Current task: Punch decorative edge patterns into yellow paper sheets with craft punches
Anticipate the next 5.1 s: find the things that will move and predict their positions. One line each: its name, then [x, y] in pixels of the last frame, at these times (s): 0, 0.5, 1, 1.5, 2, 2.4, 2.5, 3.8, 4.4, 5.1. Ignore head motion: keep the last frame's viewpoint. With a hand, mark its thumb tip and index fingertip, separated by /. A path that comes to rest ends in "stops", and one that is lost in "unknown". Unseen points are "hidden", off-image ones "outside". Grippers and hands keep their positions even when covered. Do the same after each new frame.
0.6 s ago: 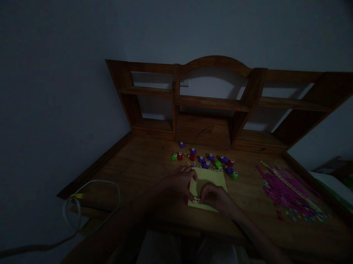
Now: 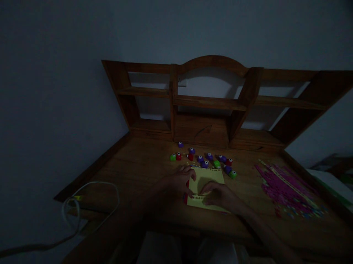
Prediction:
punched yellow paper strip: [201, 197] [203, 207] [201, 203] [204, 208] [209, 211] [214, 211] [211, 205] [214, 218] [214, 222] [236, 236]
right hand: [205, 203]/[203, 194] [205, 207]/[206, 206] [206, 203]/[206, 200] [209, 208]/[208, 203] [211, 204]/[212, 203] [215, 208]/[212, 202] [216, 208]/[212, 200] [222, 210]/[220, 210] [225, 209]/[222, 209] [228, 205]/[224, 206]

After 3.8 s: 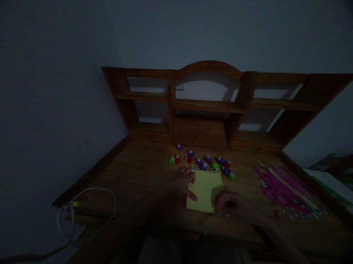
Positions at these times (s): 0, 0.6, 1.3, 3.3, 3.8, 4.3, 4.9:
punched yellow paper strip: [213, 221] [213, 225] [235, 239] [288, 197] stops
left hand: [195, 204]/[193, 184] [195, 204]/[193, 184] [195, 204]/[192, 184] [201, 219]/[209, 210] [205, 224]/[208, 205] [195, 216]/[201, 199] [187, 201]/[193, 195]
right hand: [221, 213]/[219, 212] [224, 212]/[221, 212] [226, 207]/[223, 209] unknown

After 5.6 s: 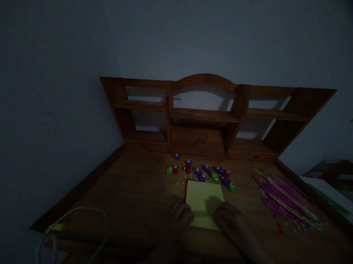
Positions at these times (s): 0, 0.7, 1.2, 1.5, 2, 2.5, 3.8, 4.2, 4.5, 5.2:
left hand: [189, 216]/[195, 221] [197, 218]/[197, 221] [202, 229]/[197, 218] [201, 225]/[198, 219] [200, 217]/[199, 219] [200, 215]/[199, 218] [191, 237]/[200, 222] [176, 240]/[189, 224] [184, 255]/[196, 234] [194, 253]/[206, 229]
right hand: [217, 217]/[215, 224] [218, 216]/[217, 220] [214, 223]/[214, 217] [213, 220]/[214, 221] [212, 219]/[214, 217] [213, 215]/[212, 216] [212, 215]/[212, 214] [212, 215]/[212, 214] [212, 214]/[212, 214] [215, 246]/[204, 219]

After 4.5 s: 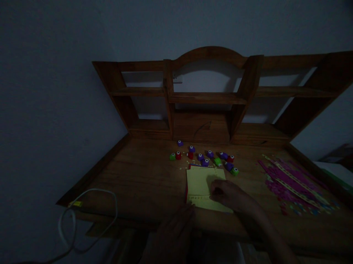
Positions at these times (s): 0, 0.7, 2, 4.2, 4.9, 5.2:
left hand: [185, 229]/[196, 213] [195, 227]/[206, 209] [209, 200]/[207, 198] unknown
right hand: [214, 196]/[213, 195] [215, 223]/[204, 200] [215, 197]/[219, 199] [224, 201]/[223, 190] [222, 220]/[209, 206] [225, 222]/[213, 210]

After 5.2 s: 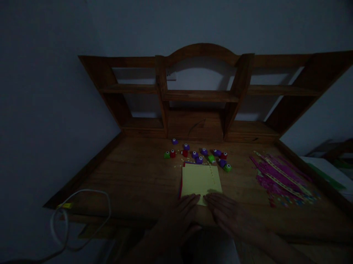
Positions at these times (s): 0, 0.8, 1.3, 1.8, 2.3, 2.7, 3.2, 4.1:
left hand: [199, 228]/[202, 207] [187, 227]/[191, 205] [207, 230]/[208, 208] [204, 230]/[208, 208] [197, 227]/[204, 205] [179, 220]/[191, 205] [168, 222]/[179, 204] [174, 210]/[186, 196]
right hand: [217, 217]/[205, 206] [233, 216]/[220, 205] [230, 216]/[218, 205] [234, 218]/[224, 207] [218, 217]/[208, 204] [220, 217]/[209, 205] [227, 219]/[218, 208] [212, 214]/[199, 206]

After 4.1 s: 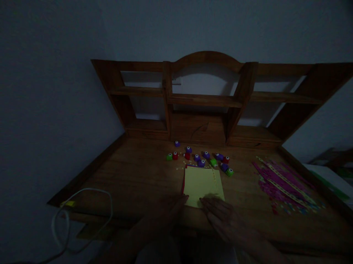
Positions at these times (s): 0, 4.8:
yellow paper sheet: [203, 185] [204, 193]
left hand: [176, 213]/[188, 199] [174, 195]/[178, 191]

